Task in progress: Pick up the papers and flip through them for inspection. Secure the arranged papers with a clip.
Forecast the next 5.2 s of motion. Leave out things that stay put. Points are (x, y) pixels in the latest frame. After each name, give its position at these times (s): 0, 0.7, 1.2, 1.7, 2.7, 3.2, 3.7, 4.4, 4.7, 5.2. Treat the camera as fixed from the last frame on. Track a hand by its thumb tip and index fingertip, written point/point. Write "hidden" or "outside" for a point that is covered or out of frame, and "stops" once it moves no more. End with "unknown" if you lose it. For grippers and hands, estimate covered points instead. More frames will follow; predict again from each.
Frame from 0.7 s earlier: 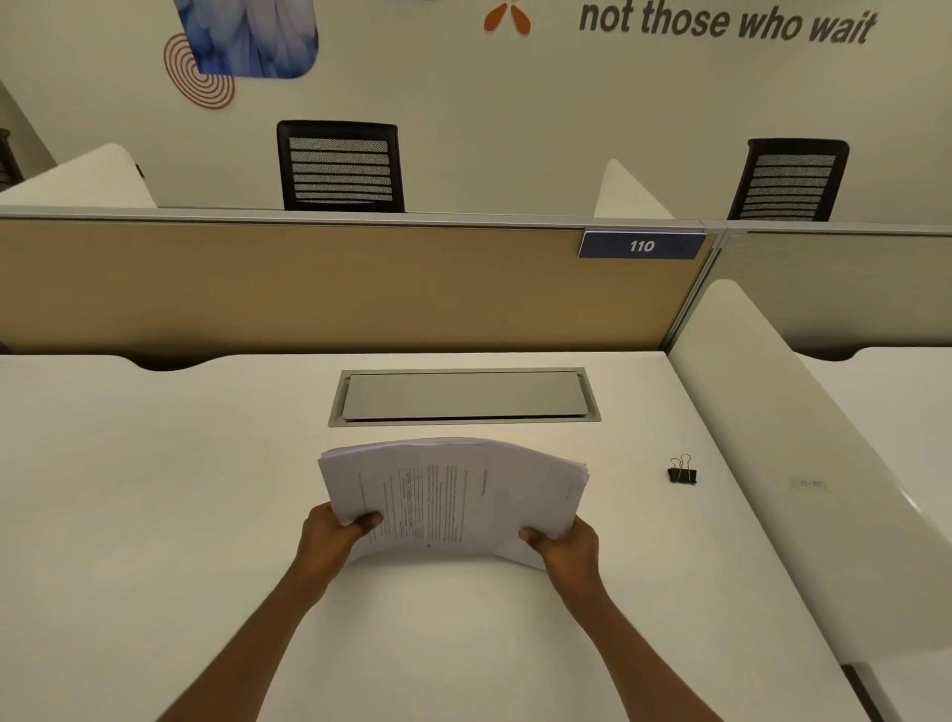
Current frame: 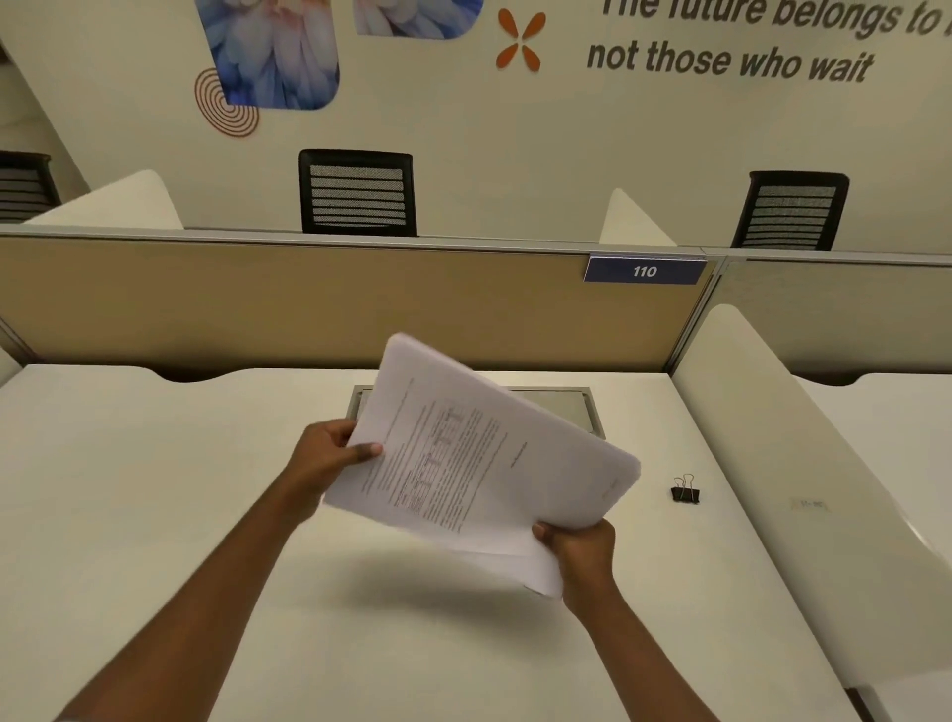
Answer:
stack of printed papers: (479, 464) (523, 436) (545, 443) (528, 450) (513, 476) (508, 487) (500, 505) (498, 514) stops
black binder clip: (684, 494) (684, 494) (684, 494) (684, 494) (673, 483) (613, 386) (510, 380) (460, 407) (458, 414) (460, 425)
left hand: (387, 448)/(388, 437) (461, 409)/(446, 385) (497, 402)/(490, 386) (491, 410)/(481, 392) (492, 439)/(479, 424) (486, 454)/(476, 439) (468, 473)/(469, 454) (460, 487)/(461, 462) stops
right hand: (533, 536)/(542, 519) (512, 534)/(536, 513) (516, 532)/(544, 509) (574, 580)/(575, 546) (677, 480)/(684, 483) (618, 398)/(624, 363) (513, 390)/(512, 349) (486, 397)/(467, 388) (474, 398)/(462, 389) (467, 402)/(459, 396)

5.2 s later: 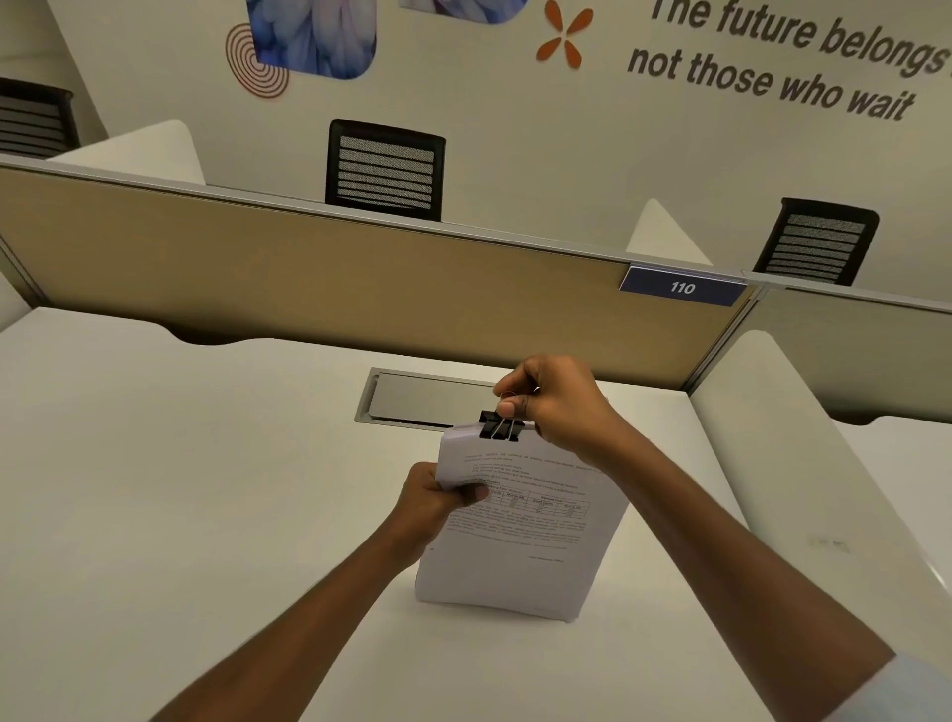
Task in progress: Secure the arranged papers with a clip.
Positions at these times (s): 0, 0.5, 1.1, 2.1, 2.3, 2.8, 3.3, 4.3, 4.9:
stack of printed papers: (521, 525) (523, 527) (521, 526) (513, 510) (514, 507) (509, 509) (578, 539) (685, 566) (689, 574)
black binder clip: (500, 426) (484, 429) (493, 429) (480, 413) (481, 409) (483, 394) (550, 417) (643, 461) (649, 472)
left hand: (485, 490)/(489, 466) (486, 487)/(488, 465) (487, 487)/(488, 466) (482, 478)/(479, 462) (486, 477)/(480, 459) (478, 462)/(475, 450) (532, 497)/(524, 478) (621, 525)/(611, 513) (633, 530)/(605, 493)
right hand: (510, 403)/(501, 396) (498, 409)/(486, 402) (509, 406)/(490, 400) (570, 509)/(597, 473) (565, 509)/(570, 486) (560, 496)/(561, 476) (625, 526)/(622, 505) (713, 540)/(723, 538) (722, 542)/(746, 535)

